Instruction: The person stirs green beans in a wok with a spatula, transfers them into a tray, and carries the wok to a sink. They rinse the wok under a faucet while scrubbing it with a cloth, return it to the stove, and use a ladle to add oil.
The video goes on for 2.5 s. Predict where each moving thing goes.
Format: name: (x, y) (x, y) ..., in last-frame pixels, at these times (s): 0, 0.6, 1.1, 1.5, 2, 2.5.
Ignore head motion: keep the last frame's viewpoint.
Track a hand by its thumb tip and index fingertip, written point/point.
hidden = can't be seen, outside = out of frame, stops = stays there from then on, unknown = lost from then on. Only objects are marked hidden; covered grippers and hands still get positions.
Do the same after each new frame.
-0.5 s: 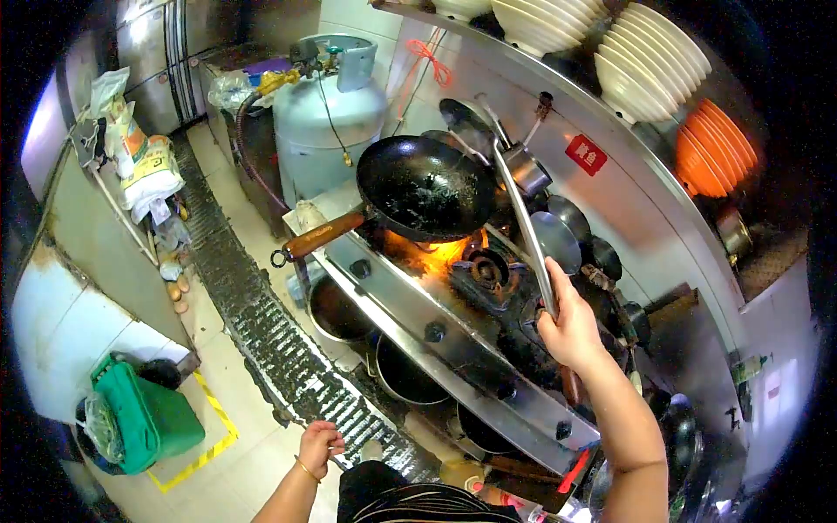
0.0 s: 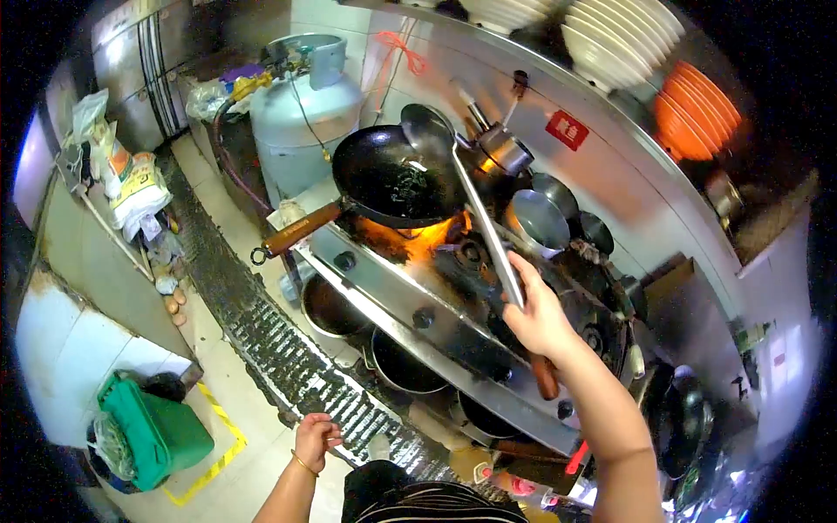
long-handled metal ladle: (477, 209) (679, 407) (619, 490) (616, 487) hidden hidden
left hand: (329, 425)/(327, 418) (338, 489)/(339, 490) (366, 519)/(363, 515) outside outside outside
right hand: (509, 304)/(511, 256) (648, 491)/(650, 472) outside/(607, 520) (600, 522)/(605, 514) (563, 516)/(568, 506) outside

